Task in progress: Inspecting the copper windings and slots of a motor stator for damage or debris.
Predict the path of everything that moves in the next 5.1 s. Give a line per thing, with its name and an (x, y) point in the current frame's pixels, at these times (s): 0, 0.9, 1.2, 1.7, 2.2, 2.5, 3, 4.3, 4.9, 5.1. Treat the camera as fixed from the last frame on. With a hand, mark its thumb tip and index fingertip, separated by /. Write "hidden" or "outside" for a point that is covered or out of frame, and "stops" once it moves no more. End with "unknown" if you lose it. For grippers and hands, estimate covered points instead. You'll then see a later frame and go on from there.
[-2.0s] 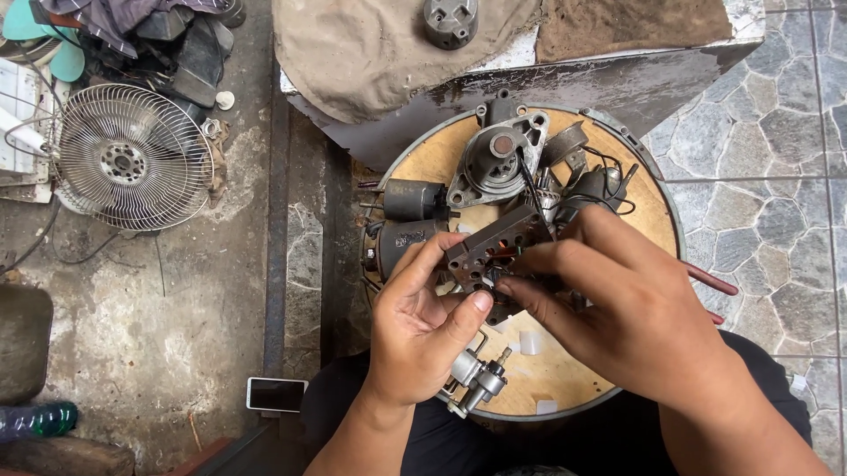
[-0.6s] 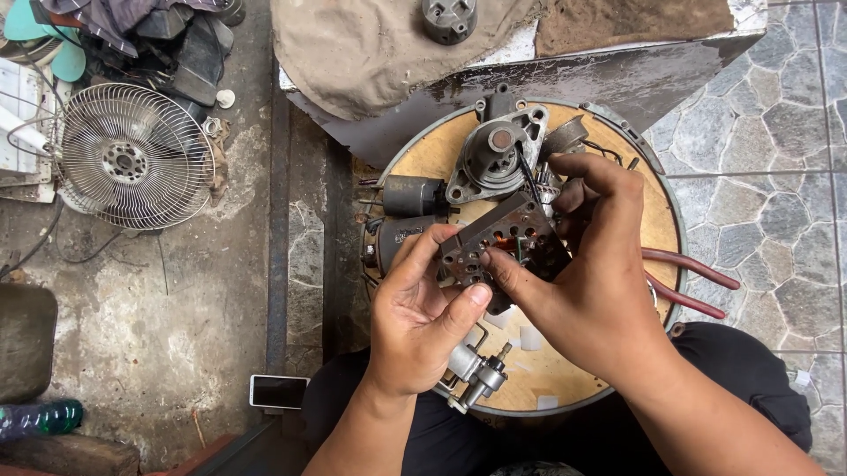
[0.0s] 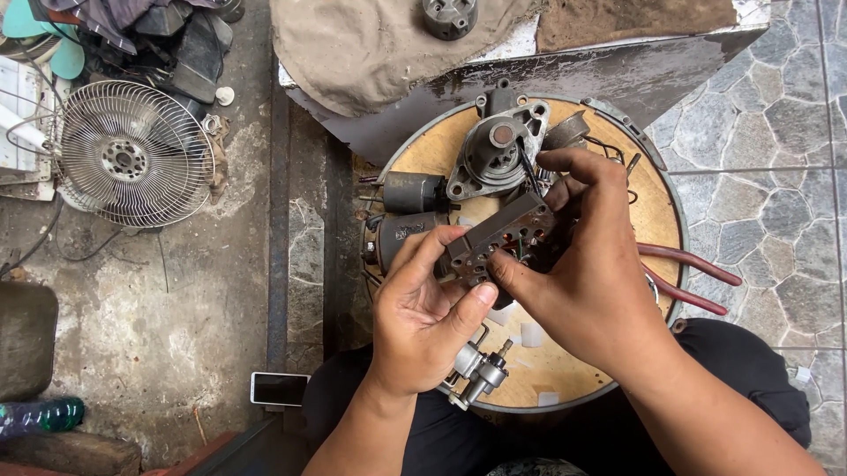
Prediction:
square slotted metal motor stator: (506, 249) (504, 250) (505, 249) (497, 242) (498, 240) (497, 237) (506, 243) (513, 273) stops
left hand: (485, 292)/(464, 233) (488, 294)/(466, 238) (484, 291)/(463, 233) (474, 279)/(456, 215) (473, 277)/(459, 212) (472, 273)/(457, 210) (483, 285)/(467, 220) (483, 293)/(480, 235) (494, 297)/(486, 237) (492, 293)/(483, 236)
right hand: (498, 256)/(545, 164) (513, 259)/(550, 131) (505, 256)/(535, 149) (532, 251)/(551, 201) (513, 286)/(508, 265) (507, 295)/(495, 278) (498, 257)/(507, 236) (499, 258)/(520, 229) (500, 260)/(537, 239) (501, 258)/(519, 216)

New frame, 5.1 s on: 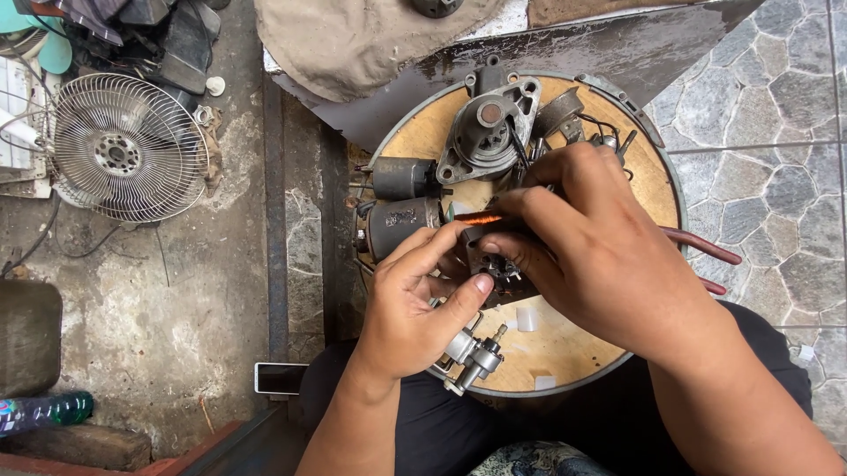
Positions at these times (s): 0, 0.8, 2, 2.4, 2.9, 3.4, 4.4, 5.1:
square slotted metal motor stator: (506, 264) (482, 233) (477, 233) (474, 230) (480, 226) (481, 224) (495, 232) (494, 225)
left hand: (484, 280)/(473, 223) (456, 267)/(438, 207) (446, 262)/(436, 209) (443, 259)/(429, 204) (451, 261)/(444, 211) (455, 262)/(442, 210) (466, 271)/(457, 219) (465, 265)/(451, 204)
right hand: (490, 244)/(508, 200) (472, 245)/(495, 224) (476, 250)/(554, 170) (473, 236)/(472, 221) (470, 232)/(476, 223) (473, 234)/(485, 230) (491, 234)/(565, 127) (491, 227)/(577, 102)

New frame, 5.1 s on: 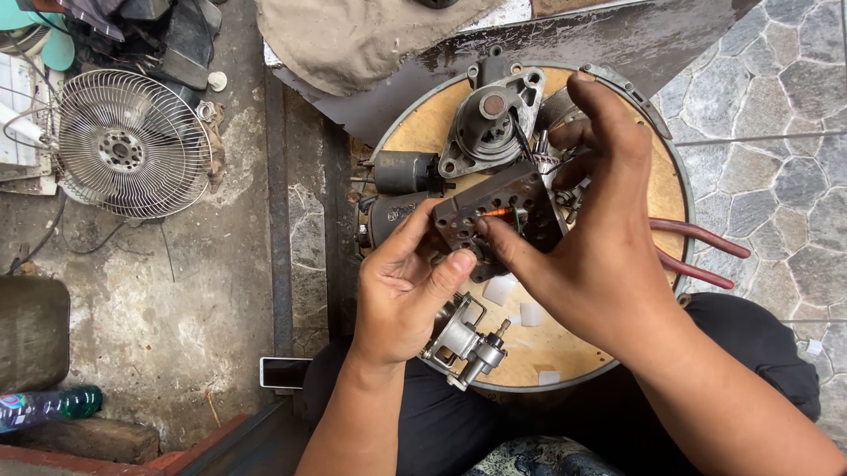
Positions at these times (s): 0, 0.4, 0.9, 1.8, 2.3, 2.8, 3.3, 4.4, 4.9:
square slotted metal motor stator: (496, 218) (480, 209) (483, 207) (499, 217) (499, 244) (498, 244) (481, 225) (478, 219) (488, 226)
left hand: (467, 259)/(453, 198) (454, 252)/(441, 192) (458, 250)/(446, 190) (473, 263)/(457, 199) (476, 268)/(465, 202) (480, 268)/(463, 206) (454, 260)/(439, 205) stops
right hand: (493, 220)/(581, 90) (511, 251)/(538, 202) (493, 261)/(489, 232) (496, 230)/(483, 215) (493, 232)/(492, 189) (481, 236)/(486, 203) (477, 236)/(497, 220) (465, 222)/(488, 223) (486, 230)/(535, 202)

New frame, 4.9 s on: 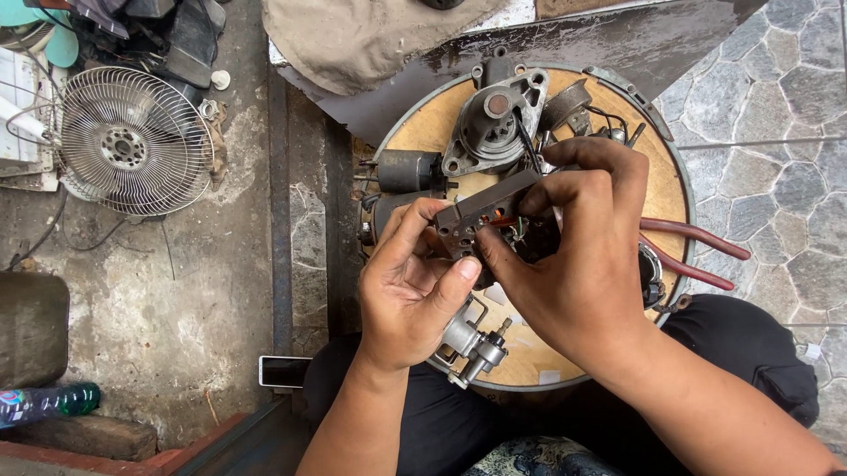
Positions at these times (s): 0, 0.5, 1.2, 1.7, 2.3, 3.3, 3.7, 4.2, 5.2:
square slotted metal motor stator: (494, 223) (509, 222) (468, 197) (464, 194) (473, 196) (496, 213) (496, 237) (514, 254) (526, 259)
left hand: (469, 263)/(447, 205) (483, 267)/(464, 204) (445, 239)/(422, 185) (441, 235)/(411, 179) (444, 239)/(420, 183) (465, 249)/(446, 194) (461, 258)/(451, 204) (456, 254)/(464, 198) (478, 269)/(476, 206)
right hand: (492, 228)/(542, 199) (505, 223)/(586, 90) (507, 211)/(537, 116) (494, 233)/(486, 214) (478, 266)/(466, 243) (487, 237)/(490, 212) (482, 222)/(487, 178) (500, 226)/(513, 229) (505, 223)/(518, 234)

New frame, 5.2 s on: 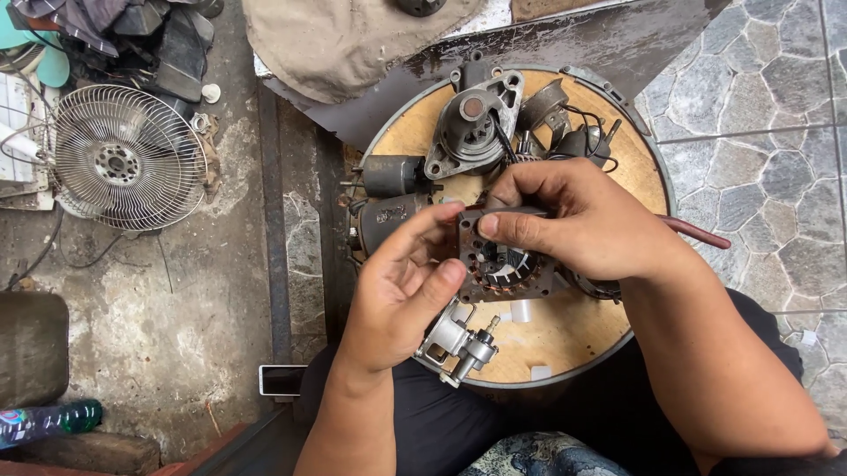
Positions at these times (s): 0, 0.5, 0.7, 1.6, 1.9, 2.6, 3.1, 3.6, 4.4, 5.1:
square slotted metal motor stator: (506, 257) (514, 274) (515, 276) (519, 274) (518, 272) (492, 245) (389, 204) (454, 219) (479, 226) (485, 227)
left hand: (458, 268)/(455, 207) (474, 288)/(472, 226) (474, 290)/(469, 225) (493, 293)/(479, 244) (492, 292)/(478, 238) (469, 267)/(455, 218) (379, 247)/(332, 209) (442, 263)/(411, 213) (464, 272)/(431, 211) (461, 267)/(440, 215)
right hand: (483, 223)/(497, 233) (480, 250)/(496, 251) (481, 252)/(498, 253) (480, 263)/(498, 257) (487, 260)/(502, 249) (485, 226)/(492, 190) (481, 248)/(487, 245) (491, 245)/(498, 237) (483, 242)/(473, 233) (459, 245)/(486, 136)

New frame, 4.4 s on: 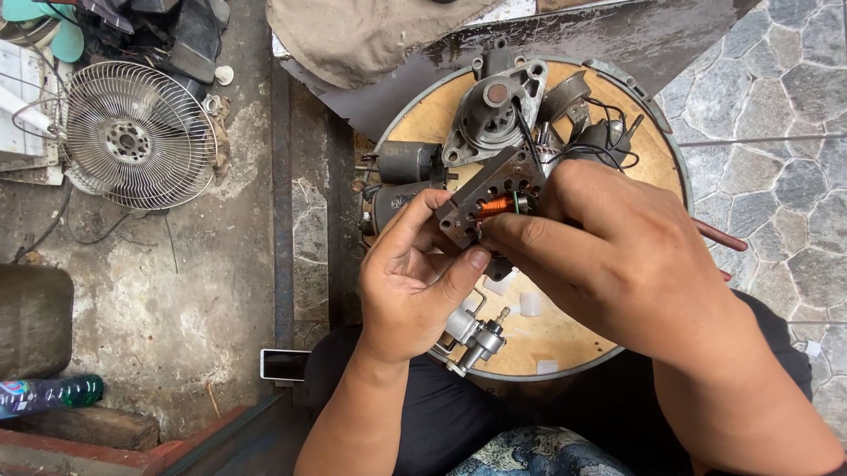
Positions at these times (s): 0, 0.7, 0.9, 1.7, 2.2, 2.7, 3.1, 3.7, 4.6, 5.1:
square slotted metal motor stator: (499, 212) (505, 212) (510, 218) (509, 231) (493, 217) (491, 211) (493, 206) (504, 209) (486, 196) (479, 191)
left hand: (480, 258)/(449, 195) (477, 253)/(459, 199) (484, 259)/(460, 196) (478, 258)/(465, 205) (466, 250)/(449, 200) (460, 250)/(443, 197) (462, 248)/(444, 193) (475, 252)/(460, 198) (458, 235)/(441, 182) (455, 230)/(436, 179)
right hand: (504, 227)/(494, 217) (479, 229)/(514, 118) (485, 235)/(499, 168) (482, 249)/(495, 189) (502, 231)/(514, 215) (487, 212)/(540, 166) (483, 210)/(546, 108) (503, 210)/(562, 81) (548, 210)/(544, 177) (507, 231)/(504, 209)

